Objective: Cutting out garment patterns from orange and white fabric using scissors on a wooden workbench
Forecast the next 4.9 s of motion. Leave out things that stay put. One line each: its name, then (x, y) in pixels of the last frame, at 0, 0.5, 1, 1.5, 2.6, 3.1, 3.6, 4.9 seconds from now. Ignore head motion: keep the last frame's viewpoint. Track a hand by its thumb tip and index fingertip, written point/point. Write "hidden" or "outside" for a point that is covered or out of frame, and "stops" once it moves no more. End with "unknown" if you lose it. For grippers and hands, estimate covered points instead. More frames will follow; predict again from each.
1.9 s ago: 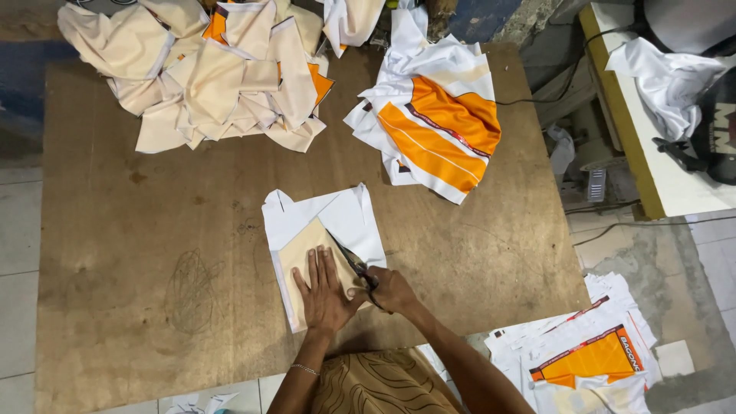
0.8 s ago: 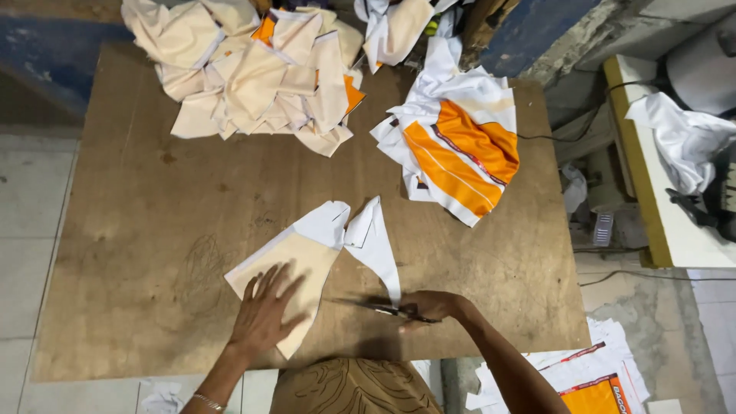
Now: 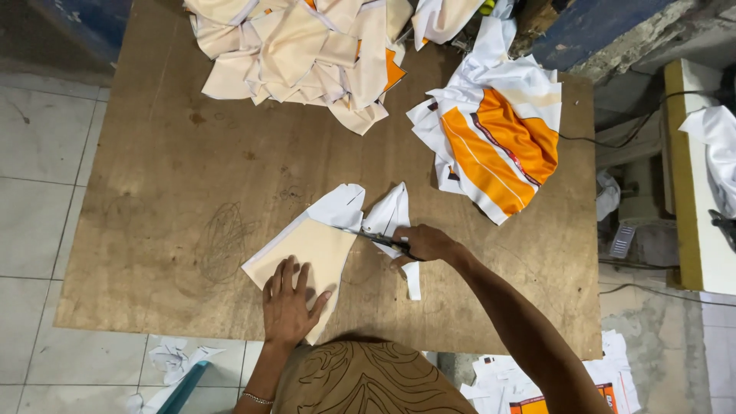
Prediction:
black-handled scissors: (389, 240) (369, 237) (337, 245) (420, 275) (570, 270) stops
long orange and white printed fabric: (497, 136) (497, 136) (497, 136) (497, 136) (497, 136) (506, 159) (504, 176) (468, 255)
left hand: (326, 292)/(306, 264) (329, 291)/(306, 265) (323, 294)/(309, 265) (363, 180)/(345, 155) (473, 211)/(472, 184) (573, 299)/(558, 294) unknown
right hand: (391, 269)/(397, 247) (370, 263)/(380, 241) (330, 266)/(349, 263) (405, 287)/(416, 285) (531, 284)/(549, 270) (526, 229)/(526, 229) (510, 250)/(511, 247) (487, 279)/(494, 233)

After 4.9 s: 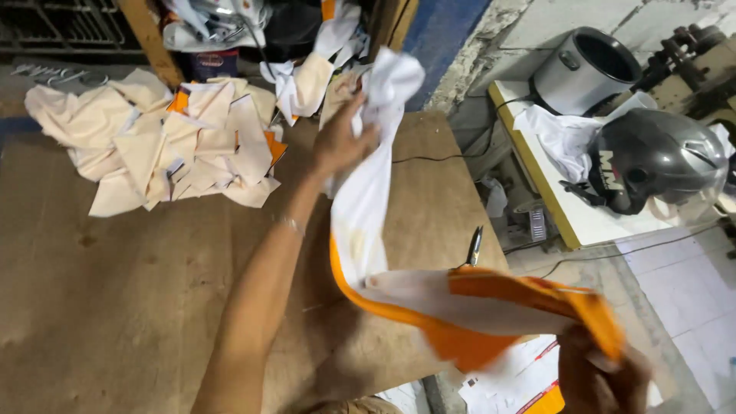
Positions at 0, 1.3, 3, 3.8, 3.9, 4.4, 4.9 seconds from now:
long orange and white printed fabric: (385, 282) (414, 237) (346, 303) (262, 216) (258, 220) (258, 257) (249, 264)
left hand: (379, 137)/(365, 98) (417, 84)/(402, 55) (21, 283)/(46, 228) (210, 298)/(180, 287) (241, 288)/(221, 274) (260, 306)/(219, 293) (227, 319)/(179, 309)
right hand: (398, 298)/(390, 254) (441, 289)/(446, 286) (461, 228)/(469, 238) (397, 285)/(401, 258) (386, 275)/(393, 256) (387, 287)/(403, 265) (408, 289)/(425, 271)

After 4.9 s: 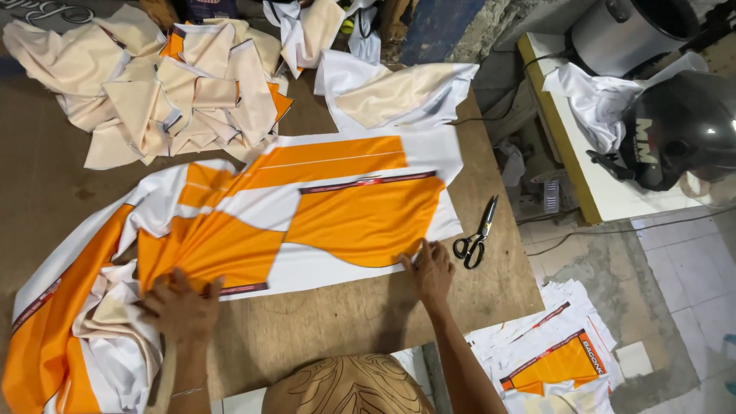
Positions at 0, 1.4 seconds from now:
long orange and white printed fabric: (241, 224) (225, 244)
left hand: (217, 280)/(167, 268) (346, 179)/(354, 164)
right hand: (405, 257)/(424, 239) (359, 290)/(364, 266)

